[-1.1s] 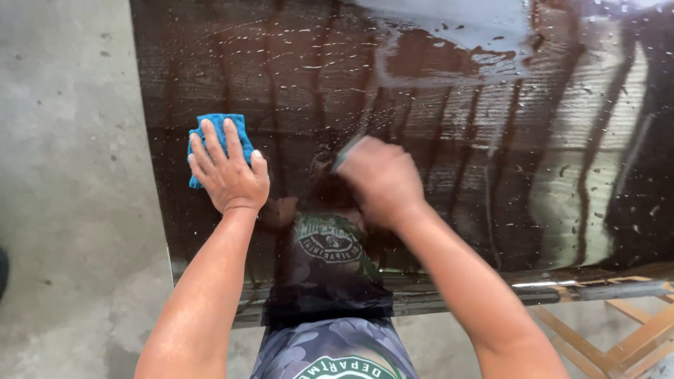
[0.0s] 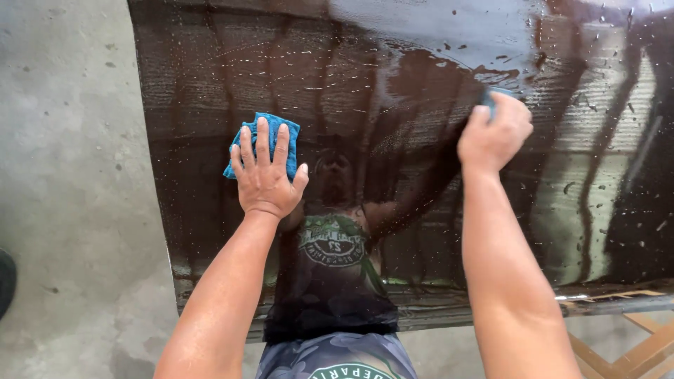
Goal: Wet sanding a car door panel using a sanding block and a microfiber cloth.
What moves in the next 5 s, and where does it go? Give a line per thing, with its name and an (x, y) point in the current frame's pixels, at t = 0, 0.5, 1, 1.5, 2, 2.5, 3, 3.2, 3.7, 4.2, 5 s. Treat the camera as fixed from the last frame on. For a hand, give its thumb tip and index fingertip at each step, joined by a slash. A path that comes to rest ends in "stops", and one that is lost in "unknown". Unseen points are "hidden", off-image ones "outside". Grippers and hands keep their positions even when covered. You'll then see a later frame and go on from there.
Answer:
blue microfiber cloth: (262, 145) (264, 144) (263, 145) (262, 144) (261, 144) (263, 143) (264, 140) (264, 140) (307, 199) (342, 179) (260, 222)
small blue-gray sanding block: (495, 104) (464, 103) (340, 127) (307, 144) (367, 131) (391, 142) (408, 150) (357, 216) (358, 224) (434, 211) (421, 215)
left hand: (303, 168)/(283, 126) (303, 166)/(283, 125) (302, 165)/(282, 125) (301, 165)/(283, 124) (301, 166)/(284, 125) (301, 164)/(284, 123) (301, 162)/(283, 121) (301, 160)/(282, 120) (336, 232)/(333, 195) (374, 212)/(366, 172) (290, 234)/(281, 205)
right hand: (465, 106)/(463, 96) (451, 110)/(452, 101) (335, 147)/(328, 131) (308, 164)/(301, 146) (359, 148)/(353, 136) (383, 166)/(379, 149) (401, 170)/(395, 156) (366, 233)/(354, 226) (365, 243)/(358, 229) (426, 224)/(432, 208) (413, 227)/(418, 212)

